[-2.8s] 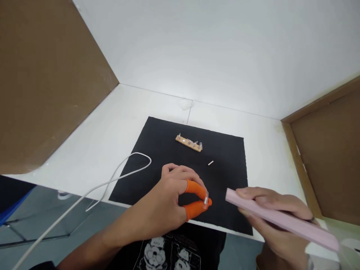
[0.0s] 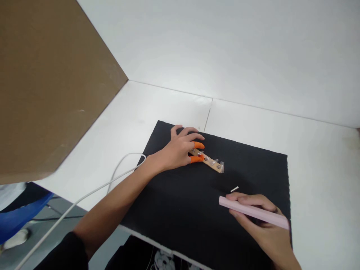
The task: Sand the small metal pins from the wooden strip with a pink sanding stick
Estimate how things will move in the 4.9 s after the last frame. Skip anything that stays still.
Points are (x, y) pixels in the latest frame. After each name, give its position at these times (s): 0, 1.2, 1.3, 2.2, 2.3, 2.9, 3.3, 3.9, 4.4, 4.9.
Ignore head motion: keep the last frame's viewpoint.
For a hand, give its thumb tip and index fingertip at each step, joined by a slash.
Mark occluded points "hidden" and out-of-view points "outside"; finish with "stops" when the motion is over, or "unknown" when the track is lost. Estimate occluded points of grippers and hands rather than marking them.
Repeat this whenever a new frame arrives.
pink sanding stick: (254, 212) (248, 207) (248, 206) (245, 207) (243, 207) (242, 207) stops
left hand: (201, 157)/(202, 151) (197, 158)/(207, 158) (197, 158)/(208, 159) (199, 158)/(201, 154) (200, 160)/(201, 153) (199, 156)/(209, 160) (204, 161)/(208, 163) (209, 163)/(206, 158) (210, 163)/(204, 156) (204, 160)/(207, 158)
right hand: (231, 207)/(239, 206) (229, 204)/(234, 201) (229, 204)/(234, 201) (228, 205)/(231, 202) (227, 206)/(229, 202) (226, 205)/(229, 202) (225, 206)/(228, 202) (225, 205)/(227, 202) stops

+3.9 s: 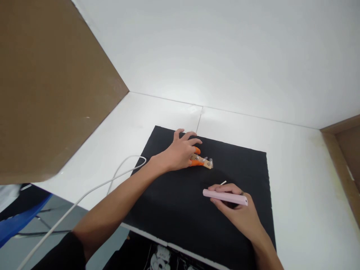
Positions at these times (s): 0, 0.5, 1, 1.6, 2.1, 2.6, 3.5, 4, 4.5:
pink sanding stick: (225, 197) (225, 197) (225, 196) (225, 196) (229, 193) (231, 189) (230, 190) outside hidden
small metal pin with clear tip: (197, 157) (196, 157) (198, 158) (188, 183) (187, 193) (189, 191) (189, 192) (191, 212) (214, 265)
left hand: (199, 161)/(197, 158) (200, 161)/(195, 156) (195, 159)/(197, 158) (191, 182)/(191, 180) (186, 207)/(186, 186) (186, 194)/(188, 191) (189, 192)/(190, 192) (198, 212)/(194, 214) (221, 256)/(216, 267)
right hand: (212, 197)/(214, 194) (211, 196)/(213, 194) (211, 196)/(213, 193) (213, 195)/(214, 192) (215, 192)/(217, 186) (219, 186)/(221, 181) (215, 191)/(221, 185) (229, 266)/(252, 268) unknown

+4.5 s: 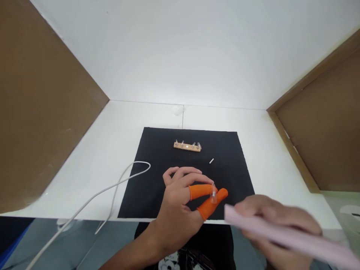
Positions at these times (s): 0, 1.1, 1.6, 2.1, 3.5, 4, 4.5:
pink sanding stick: (287, 237) (299, 244) (295, 247) (290, 250) (287, 224) (286, 229) (286, 230)
small metal pin with clear tip: (214, 195) (216, 205) (215, 210) (218, 211) (218, 210) (215, 207) (210, 204)
left hand: (216, 189)/(215, 195) (214, 195)/(215, 204) (216, 205)/(215, 211) (219, 210)/(217, 213) (222, 209)/(218, 211) (219, 207)/(216, 208) (216, 204)/(212, 207)
right hand: (243, 220)/(265, 208) (251, 237)/(265, 232) unknown

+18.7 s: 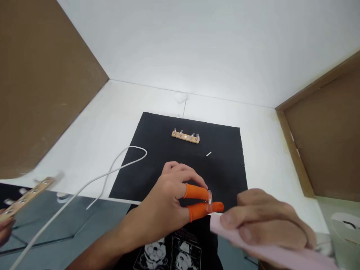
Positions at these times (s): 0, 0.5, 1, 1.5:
pink sanding stick: (273, 253) (250, 262) (277, 235) (258, 207)
small metal pin with clear tip: (209, 202) (209, 200) (208, 199) (194, 160)
left hand: (210, 204)/(209, 205) (213, 204)/(209, 205) (212, 202)/(208, 203) (195, 163)/(193, 161)
right hand: (245, 232)/(242, 230) (257, 250)/(237, 241) (236, 218)/(248, 217) (225, 207)/(233, 203)

